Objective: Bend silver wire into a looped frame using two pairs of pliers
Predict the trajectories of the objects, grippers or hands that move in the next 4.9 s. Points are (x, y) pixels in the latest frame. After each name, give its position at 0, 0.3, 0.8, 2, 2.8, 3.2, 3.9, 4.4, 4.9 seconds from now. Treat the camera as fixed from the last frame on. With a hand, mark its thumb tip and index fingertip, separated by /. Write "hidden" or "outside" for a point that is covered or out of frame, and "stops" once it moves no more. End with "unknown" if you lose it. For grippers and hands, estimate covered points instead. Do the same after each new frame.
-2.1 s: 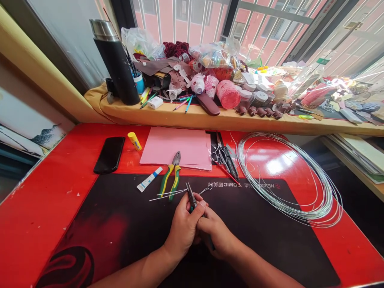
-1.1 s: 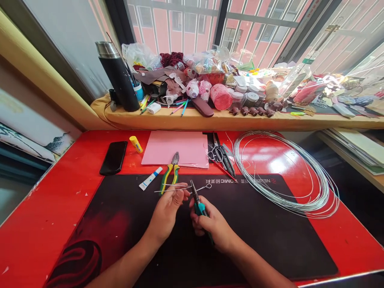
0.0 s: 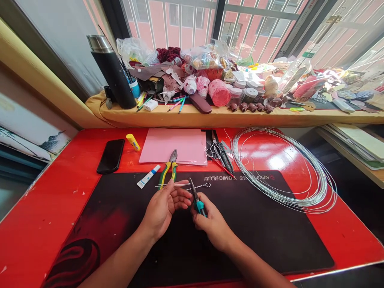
folded length of silver wire: (175, 186) (182, 188) (177, 192) (175, 193) (174, 194) (174, 194) (174, 191) stops
left hand: (176, 180)/(188, 184) (189, 210)/(192, 224) (176, 194)/(182, 198) (174, 196)/(181, 198) (172, 197)/(179, 199) (172, 197)/(179, 198) (174, 191)/(178, 201) (176, 187)/(177, 200) (177, 189)/(178, 201)

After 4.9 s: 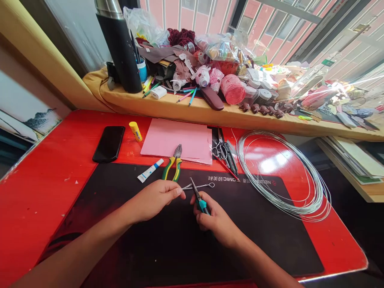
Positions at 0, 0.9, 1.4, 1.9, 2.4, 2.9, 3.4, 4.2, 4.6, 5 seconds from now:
teal-handled needle-nose pliers: (202, 204) (197, 220) (193, 222) (197, 215) (208, 196) (206, 200) (196, 203) (199, 204) stops
folded length of silver wire: (181, 190) (182, 194) (179, 195) (180, 189) (190, 201) (175, 188) (177, 187) (190, 205) (191, 206) (195, 209)
left hand: (185, 189)/(184, 200) (191, 197)/(192, 199) (189, 195)/(189, 207) (185, 192)/(185, 196) (193, 204)/(197, 206) (177, 191)/(182, 186) (179, 190)/(185, 188) (197, 206)/(193, 212) (194, 207)/(195, 217) (197, 211)/(195, 225)
right hand: (198, 221)/(192, 204) (198, 231)/(184, 215) (191, 235)/(178, 211) (194, 225)/(186, 204) (201, 202)/(199, 188) (197, 207)/(196, 186) (193, 213)/(191, 195) (198, 196)/(197, 207) (199, 195)/(199, 207) (199, 199)/(201, 212)

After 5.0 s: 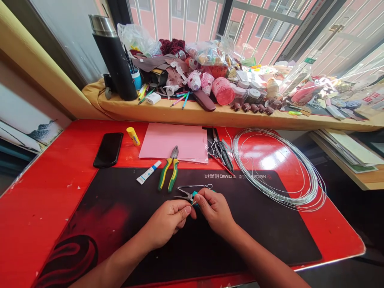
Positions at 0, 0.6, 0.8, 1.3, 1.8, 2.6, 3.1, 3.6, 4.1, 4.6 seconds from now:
folded length of silver wire: (192, 204) (193, 206) (191, 202) (191, 206) (193, 210) (197, 203) (194, 195) (192, 197) (191, 200) (187, 195)
left hand: (194, 205)/(193, 219) (194, 206)/(193, 221) (191, 203)/(191, 217) (193, 204)/(191, 218) (196, 210)/(190, 225) (191, 210)/(197, 209) (193, 207)/(193, 207) (188, 206)/(192, 206) (190, 203)/(194, 204) (186, 199)/(191, 201)
right hand: (195, 194)/(198, 207) (195, 194)/(195, 207) (197, 191)/(190, 197) (194, 189)/(189, 205) (197, 192)/(192, 210) (208, 179)/(201, 190) (197, 189)/(190, 195) (196, 189)/(188, 192) (194, 190)/(188, 195) (196, 189)/(189, 191)

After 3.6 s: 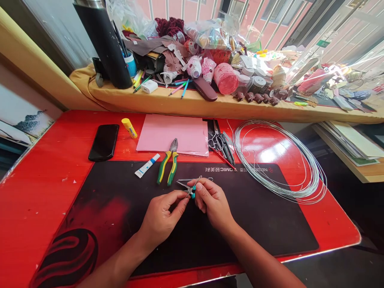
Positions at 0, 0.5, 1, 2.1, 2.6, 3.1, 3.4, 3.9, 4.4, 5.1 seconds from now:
teal-handled needle-nose pliers: (194, 192) (194, 192) (194, 192) (194, 192) (194, 192) (197, 193) (197, 193) (206, 195) (188, 211) (174, 209)
folded length of silver wire: (192, 191) (190, 194) (187, 190) (188, 196) (186, 191) (180, 186) (179, 184) (170, 178) (185, 193) (173, 186)
left hand: (188, 200)/(192, 200) (189, 198)/(194, 198) (186, 193)/(191, 195) (189, 196)/(194, 202) (187, 192)/(192, 196) (182, 186)/(186, 189) (182, 185)/(185, 188) (173, 180)/(178, 185) (189, 192)/(192, 198) (173, 183)/(177, 189)
right hand: (196, 183)/(188, 186) (194, 185)/(187, 190) (195, 183)/(189, 186) (193, 185)/(193, 190) (195, 186)/(195, 191) (197, 211)/(194, 185) (199, 204)/(195, 183) (200, 193)/(201, 194) (182, 201)/(188, 208) (182, 213)/(170, 210)

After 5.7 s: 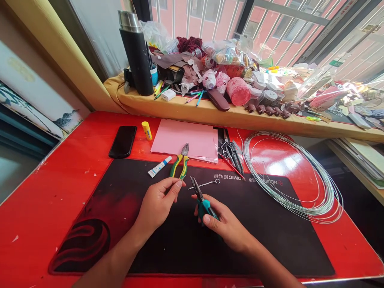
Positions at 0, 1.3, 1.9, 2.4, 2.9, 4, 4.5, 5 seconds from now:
teal-handled needle-nose pliers: (204, 205) (203, 201) (201, 203) (203, 201) (202, 203) (202, 202) (201, 202) (206, 197)
folded length of silver wire: (181, 181) (185, 187) (184, 188) (186, 188) (185, 189) (185, 189) (184, 190) (176, 189)
left hand: (181, 181)/(184, 186) (187, 187)/(190, 193) (187, 188)/(189, 196) (188, 189)/(191, 194) (188, 190)/(191, 196) (188, 189)/(190, 195) (187, 188)/(188, 197) (198, 197)/(198, 185)
right hand: (201, 215)/(193, 197) (199, 211)/(195, 201) (197, 213)/(193, 200) (197, 211)/(194, 201) (196, 213)/(192, 198) (196, 212)/(193, 201) (196, 210)/(196, 206) (198, 203)/(195, 199)

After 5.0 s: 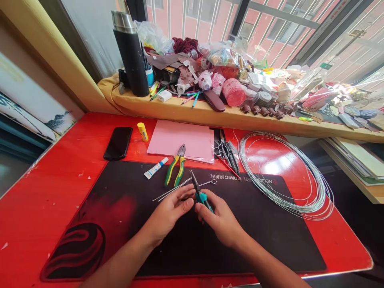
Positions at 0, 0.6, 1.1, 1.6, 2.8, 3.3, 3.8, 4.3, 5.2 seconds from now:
teal-handled needle-nose pliers: (202, 198) (195, 204) (196, 203) (203, 202) (202, 207) (201, 205) (200, 204) (202, 208) (202, 209)
folded length of silver wire: (172, 190) (164, 199) (163, 203) (177, 197) (175, 201) (176, 197) (175, 195) (179, 204) (180, 204)
left hand: (194, 198)/(194, 186) (198, 189)/(203, 189) (201, 189)/(206, 189) (173, 200)/(170, 189) (179, 199)/(173, 210) (177, 197)/(171, 205) (177, 192)/(171, 203) (182, 202)/(174, 216) (184, 201)/(177, 217)
right hand: (194, 204)/(191, 200) (189, 210)/(185, 193) (188, 205)/(183, 202) (197, 204)/(198, 209) (201, 214)/(197, 214) (201, 214)/(197, 212) (200, 214)/(193, 210) (196, 217)/(191, 213) (194, 215)/(193, 213)

